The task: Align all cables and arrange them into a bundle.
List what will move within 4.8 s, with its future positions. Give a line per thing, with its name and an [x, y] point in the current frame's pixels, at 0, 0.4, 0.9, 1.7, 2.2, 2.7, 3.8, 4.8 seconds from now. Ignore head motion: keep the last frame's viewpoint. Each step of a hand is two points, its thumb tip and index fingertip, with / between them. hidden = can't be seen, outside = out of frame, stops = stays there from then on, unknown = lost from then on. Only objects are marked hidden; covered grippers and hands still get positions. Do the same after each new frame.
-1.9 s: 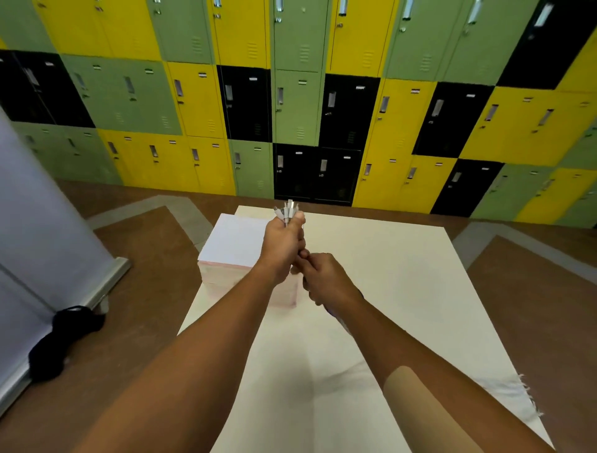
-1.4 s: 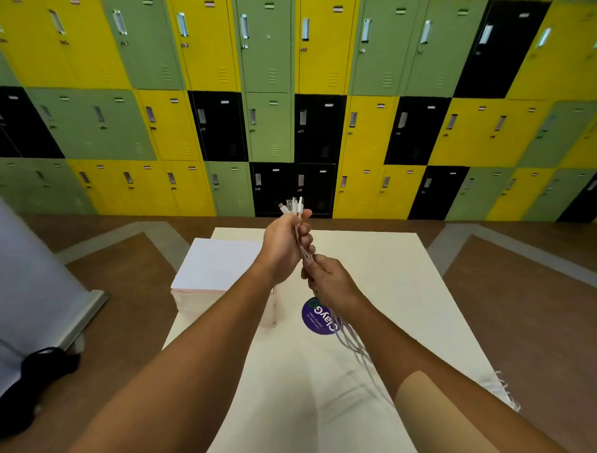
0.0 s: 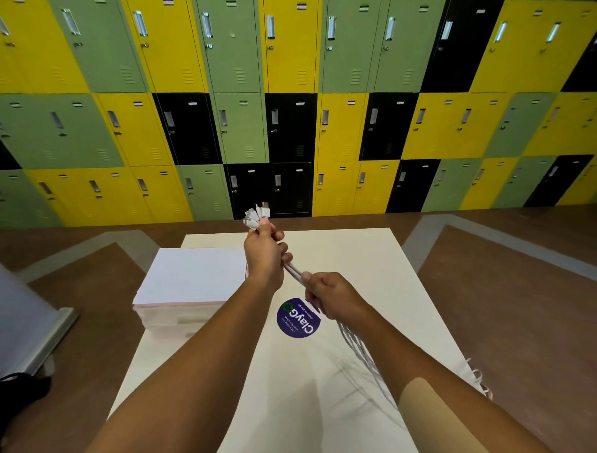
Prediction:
bundle of white USB cables: [296, 274] [281, 268] [278, 278] [275, 282] [266, 301] [250, 258] [273, 246] [251, 228]
left hand: [264, 220]/[275, 230] [213, 189]/[225, 199] [191, 204]/[203, 212] [162, 195]/[174, 203] [215, 221]/[227, 232] [221, 243]/[231, 250] [264, 247]/[260, 261] [198, 188]/[199, 212]
right hand: [303, 271]/[307, 298] [293, 275]/[292, 297] [293, 287]/[294, 302] [290, 285]/[296, 312] [256, 275]/[260, 261] [255, 256]/[262, 275] [279, 239]/[276, 254] [262, 238]/[253, 246]

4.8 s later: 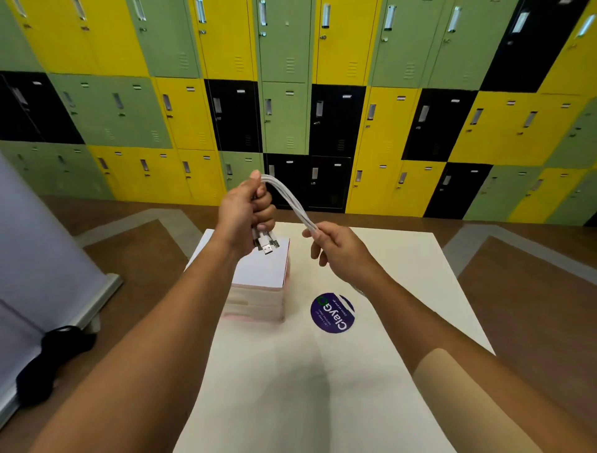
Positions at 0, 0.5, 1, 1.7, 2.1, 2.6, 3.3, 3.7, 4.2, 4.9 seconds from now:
bundle of white USB cables: [305, 219] [307, 255] [305, 237] [321, 243] [324, 264] [328, 261] [337, 257] [332, 257] [331, 265] [341, 244]
left hand: [259, 174]/[258, 197] [248, 186]/[250, 207] [243, 181]/[248, 199] [248, 182]/[253, 200] [250, 180]/[255, 198] [235, 171]/[242, 189] [233, 173]/[240, 192] [233, 177]/[240, 195] [239, 180]/[247, 197] [230, 176]/[240, 191]
right hand: [315, 229]/[304, 236] [303, 249]/[297, 256] [310, 243]/[305, 246] [329, 250]/[322, 266] [333, 267]/[325, 284] [336, 270]/[333, 278] [342, 265]/[341, 280] [341, 264]/[347, 285] [340, 270]/[336, 289] [353, 248]/[347, 266]

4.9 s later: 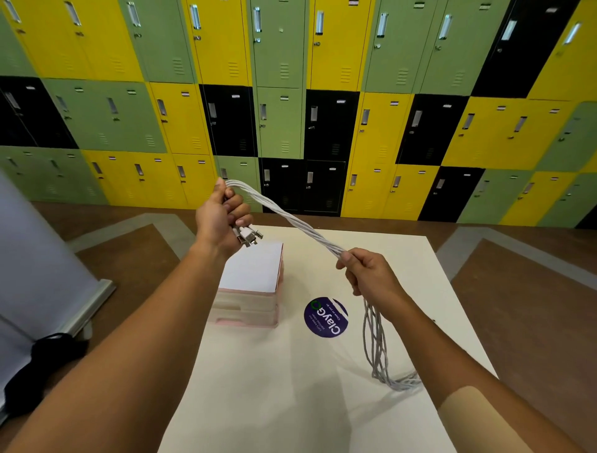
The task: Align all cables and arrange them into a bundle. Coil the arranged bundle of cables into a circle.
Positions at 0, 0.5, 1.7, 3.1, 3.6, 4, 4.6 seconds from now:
bundle of white USB cables: [332, 248] [335, 260] [303, 300] [335, 292] [339, 292] [319, 266] [315, 241]
left hand: [221, 181]/[230, 196] [257, 204]/[256, 222] [316, 223]/[311, 246] [337, 273]/[310, 294] [322, 258]/[310, 293] [300, 231]/[281, 258] [291, 200]/[272, 229]
right hand: [344, 253]/[338, 270] [344, 265]/[346, 284] [303, 302]/[315, 321] [337, 265]/[336, 271] [335, 260]/[340, 278] [342, 239]/[344, 259] [335, 229]/[335, 229]

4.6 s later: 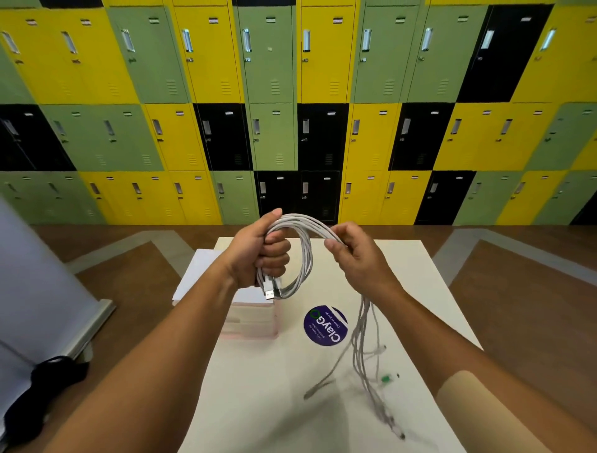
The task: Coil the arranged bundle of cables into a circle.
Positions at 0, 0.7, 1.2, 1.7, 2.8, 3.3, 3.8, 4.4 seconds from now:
bundle of white USB cables: [308, 250] [299, 269] [297, 278] [313, 279] [317, 268] [314, 265] [315, 256] [319, 253]
left hand: [283, 212]/[266, 241] [280, 238]/[264, 263] [288, 255]/[271, 279] [306, 251]/[287, 282] [305, 244]/[283, 266] [298, 238]/[278, 261] [295, 221]/[276, 248] [294, 219]/[279, 248]
right hand: [327, 238]/[326, 238] [319, 255]/[314, 251] [312, 258]/[314, 263] [328, 243]/[337, 261] [327, 240]/[335, 259] [324, 239]/[319, 251] [327, 248]/[328, 240] [332, 239]/[340, 262]

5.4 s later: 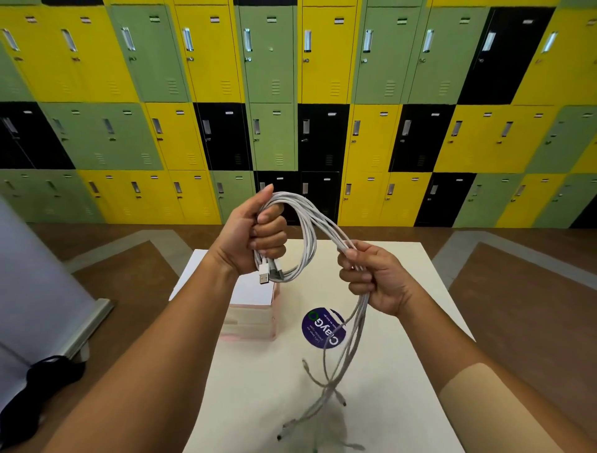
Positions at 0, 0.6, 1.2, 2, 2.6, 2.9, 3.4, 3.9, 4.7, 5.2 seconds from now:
bundle of white USB cables: [311, 238] [320, 245] [307, 223] [309, 230] [307, 232] [304, 234] [318, 234] [323, 233] [308, 226] [311, 230]
left hand: [277, 192]/[264, 223] [289, 194]/[276, 225] [268, 177]/[258, 209] [271, 187]/[263, 217] [272, 189]/[262, 219] [271, 192]/[261, 222] [283, 187]/[273, 219] [284, 180]/[276, 213] [259, 174]/[259, 207] [263, 179]/[264, 212]
right hand: [342, 252]/[344, 253] [333, 268]/[353, 280] [327, 244]/[325, 244] [330, 244]/[345, 256] [337, 237]/[327, 252] [334, 234]/[332, 238] [337, 224]/[350, 252] [334, 227]/[334, 254] [329, 246]/[313, 269] [331, 264]/[324, 273]

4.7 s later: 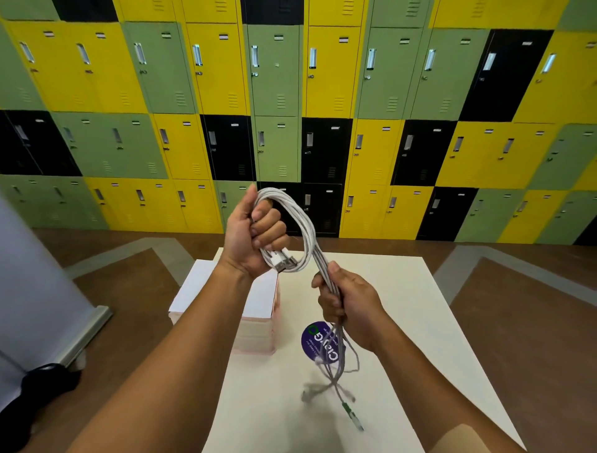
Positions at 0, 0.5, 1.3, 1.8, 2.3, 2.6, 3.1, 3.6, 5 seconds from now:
bundle of white USB cables: [309, 241] [313, 245] [314, 252] [306, 279] [322, 294] [302, 336] [313, 348] [308, 339] [281, 318]
left hand: [262, 189]/[261, 221] [266, 194]/[266, 226] [270, 216]/[289, 243] [281, 223]/[292, 242] [332, 254]/[329, 291] [323, 261]/[346, 316] [340, 307]/[314, 320] [328, 284]/[304, 309] [299, 276]/[271, 296]
right hand: [330, 261]/[314, 284] [331, 279]/[324, 288] [325, 274]/[319, 289] [313, 306]/[306, 323] [312, 331]/[309, 327] [310, 313]/[316, 310] [312, 291]/[318, 296] [321, 275]/[323, 284] [341, 281]/[331, 287]

